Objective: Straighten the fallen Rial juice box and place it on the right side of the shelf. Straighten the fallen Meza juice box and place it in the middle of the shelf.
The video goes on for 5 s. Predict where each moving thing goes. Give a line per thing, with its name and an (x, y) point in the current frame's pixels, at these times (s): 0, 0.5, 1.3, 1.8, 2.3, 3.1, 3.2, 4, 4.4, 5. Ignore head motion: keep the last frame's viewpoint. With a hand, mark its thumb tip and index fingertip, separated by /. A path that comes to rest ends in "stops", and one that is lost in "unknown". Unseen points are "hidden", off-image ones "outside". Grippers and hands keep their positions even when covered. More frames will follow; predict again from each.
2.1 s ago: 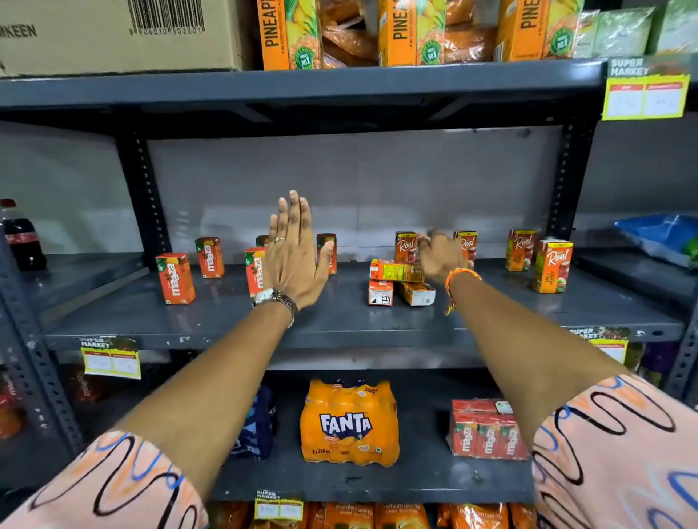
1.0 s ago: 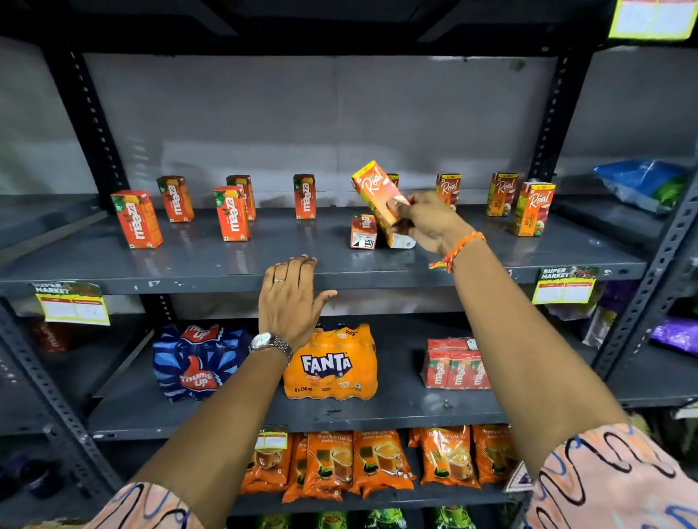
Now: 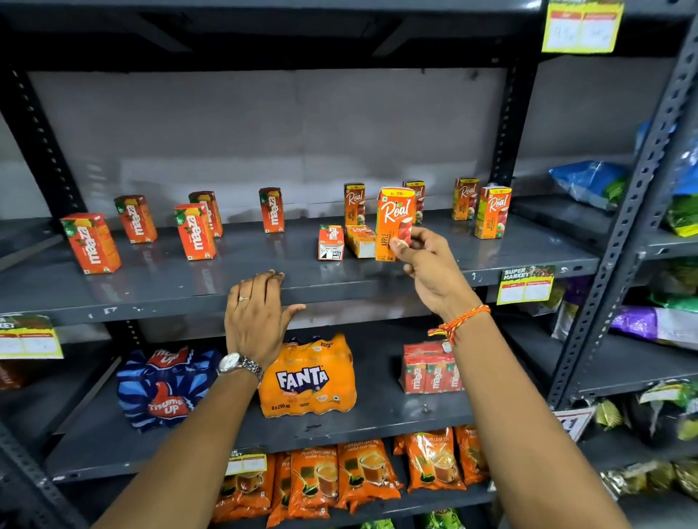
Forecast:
orange Real juice box: (395, 225) (426, 207) (430, 214) stops
orange Real juice box: (361, 241) (361, 241) (361, 241) (361, 238) (367, 237) (412, 203) (414, 204) (372, 218) (372, 220) (365, 215)
left hand: (301, 299)/(274, 280) (331, 296)/(304, 274) (331, 295)/(303, 272) (332, 293)/(303, 272) (332, 293)/(304, 273) (333, 297)/(303, 273) (332, 297)/(302, 274) (334, 296)/(305, 275) (333, 297)/(304, 274) (232, 294)/(218, 280)
right hand: (390, 242)/(393, 233) (422, 220)/(428, 215) (442, 226)/(444, 223) (358, 232)/(375, 237) (373, 225)/(378, 236) (413, 228)/(413, 216) (415, 230)/(414, 218) (371, 236)/(381, 223) (370, 236)/(382, 225) (326, 230)/(344, 243)

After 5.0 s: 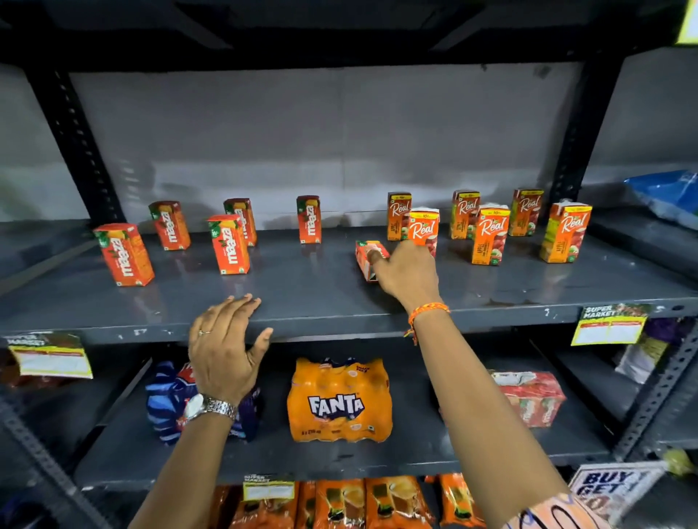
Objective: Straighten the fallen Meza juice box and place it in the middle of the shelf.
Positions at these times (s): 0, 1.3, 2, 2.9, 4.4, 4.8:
red Maaza juice box: (370, 260) (336, 220) (333, 222) (306, 242) stops
left hand: (268, 320)/(253, 301) (268, 326)/(255, 307) (268, 325)/(254, 307) (236, 289)/(230, 281) (224, 271)/(213, 250) (220, 275)/(202, 250)
right hand: (373, 249)/(391, 264) (344, 252)/(354, 223) (323, 257)/(341, 240) (307, 276)/(323, 251) (307, 265)/(320, 248) (324, 265)/(331, 240)

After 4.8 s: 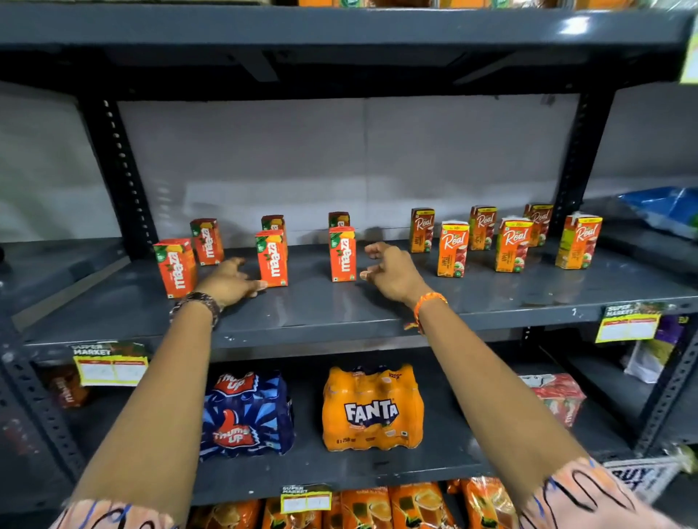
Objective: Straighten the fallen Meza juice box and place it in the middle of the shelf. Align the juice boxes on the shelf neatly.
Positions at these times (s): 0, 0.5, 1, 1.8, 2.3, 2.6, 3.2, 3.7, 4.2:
orange Real juice box: (453, 249) (453, 249) (441, 249) (441, 248) (445, 248) (446, 248) (474, 247) stops
orange Real juice box: (578, 241) (578, 241) (578, 241) (578, 241) (578, 241) (578, 241) (580, 233) (563, 235) (562, 236)
left hand: (265, 286)/(244, 264) (435, 277)/(413, 256) (449, 274)/(433, 262) (445, 272)/(431, 264) (450, 271)/(434, 262) (449, 273)/(432, 263) (507, 311)/(453, 286) (503, 313)/(452, 292) (507, 313)/(451, 294)
right hand: (365, 274)/(369, 252) (521, 254)/(548, 235) (500, 259)/(501, 243) (510, 260)/(512, 242) (513, 261)/(513, 241) (511, 260)/(512, 241) (561, 263)/(573, 244) (561, 258)/(590, 247) (565, 258)/(584, 248)

